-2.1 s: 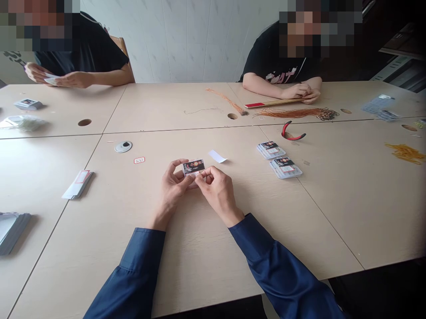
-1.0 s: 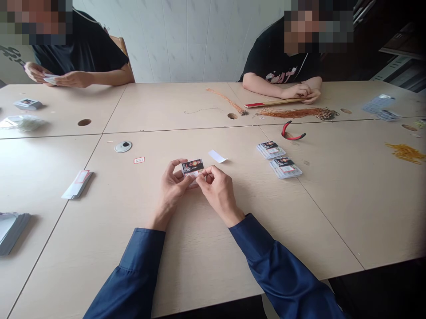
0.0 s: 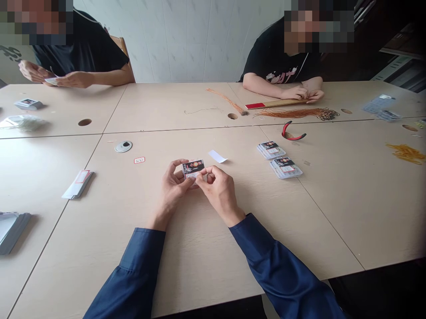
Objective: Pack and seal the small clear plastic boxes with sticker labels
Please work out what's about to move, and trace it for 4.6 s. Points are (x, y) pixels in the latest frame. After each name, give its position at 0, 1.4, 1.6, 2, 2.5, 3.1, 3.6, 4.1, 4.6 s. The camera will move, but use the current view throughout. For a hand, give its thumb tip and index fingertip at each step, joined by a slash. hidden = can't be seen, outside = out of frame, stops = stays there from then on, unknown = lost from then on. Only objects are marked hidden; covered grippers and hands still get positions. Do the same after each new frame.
left hand: (200, 175)/(188, 164) (195, 174)/(188, 160) (196, 175)/(189, 161) (191, 177)/(189, 161) (187, 171)/(188, 160) (189, 173)/(189, 161) (193, 174)/(189, 160) (188, 173)/(189, 160) (190, 174)/(189, 160)
right hand: (198, 176)/(200, 179) (202, 170)/(205, 166) (200, 171)/(204, 167) stops

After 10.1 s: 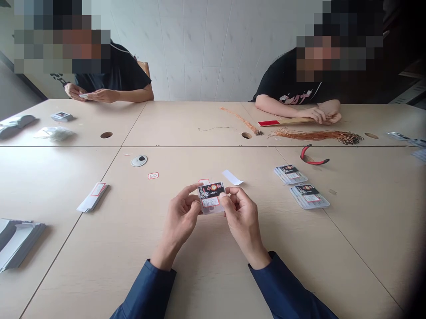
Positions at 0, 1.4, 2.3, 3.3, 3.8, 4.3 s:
clear plastic box with black card and red-bordered label: (212, 197) (213, 194) (208, 197) (210, 193) (215, 189) (225, 183)
left hand: (201, 198)/(205, 185) (208, 203)/(204, 180) (215, 201)/(205, 184) (211, 202)/(201, 178) (210, 200)/(199, 176) (205, 197)/(199, 180)
right hand: (221, 192)/(221, 196) (215, 193)/(218, 197) (216, 194)/(216, 201) (225, 188)/(217, 195) (229, 186)/(221, 191) (240, 183)/(233, 191)

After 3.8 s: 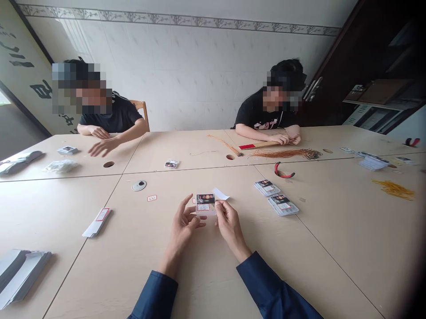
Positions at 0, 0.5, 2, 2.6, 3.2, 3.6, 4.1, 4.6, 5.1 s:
clear plastic box with black card and red-bordered label: (206, 205) (214, 199) (213, 209) (235, 206) (292, 196) (285, 198) (279, 184) (269, 186) (269, 186)
left hand: (202, 214)/(193, 195) (198, 213)/(192, 199) (193, 236)/(186, 214) (188, 233)/(180, 217) (189, 236)/(182, 220) (190, 235)/(184, 221) (187, 235)/(183, 221) (187, 239)/(186, 224) (187, 246)/(193, 233)
right hand: (216, 201)/(211, 207) (224, 198)/(221, 206) (223, 205)/(221, 215) (251, 206)/(244, 211) (307, 195)/(306, 205) (288, 199)/(291, 196) (274, 189)/(282, 180) (266, 189)/(272, 180) (217, 179)/(218, 171)

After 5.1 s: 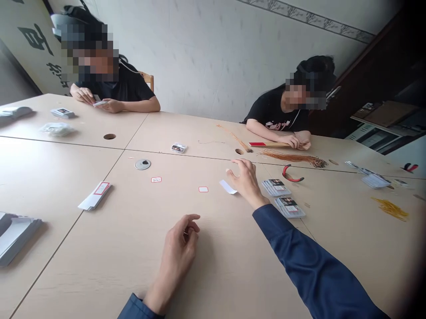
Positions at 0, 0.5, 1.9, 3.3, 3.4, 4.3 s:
clear plastic box with black card: (178, 148) (178, 148) (191, 196) (197, 205) stops
left hand: (192, 232)/(200, 220) (196, 233)/(205, 226) (193, 187)/(204, 187) (198, 194)/(204, 197) stops
right hand: (228, 170)/(230, 161) (180, 158)/(185, 146) (212, 203)/(209, 199) (202, 216)/(205, 221) stops

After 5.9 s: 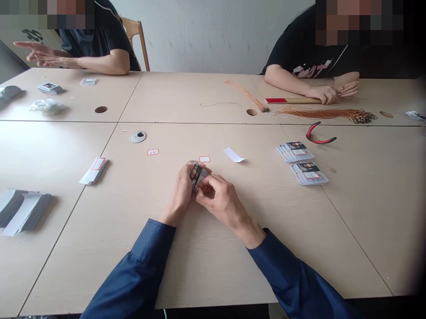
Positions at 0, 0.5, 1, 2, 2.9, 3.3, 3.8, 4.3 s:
right hand: (199, 189)/(202, 194) (201, 188)/(203, 195) (200, 189)/(201, 194) (200, 190)/(202, 194) (203, 191)/(205, 194) (209, 182)/(208, 187) (205, 183)/(207, 197) (204, 191)/(205, 195)

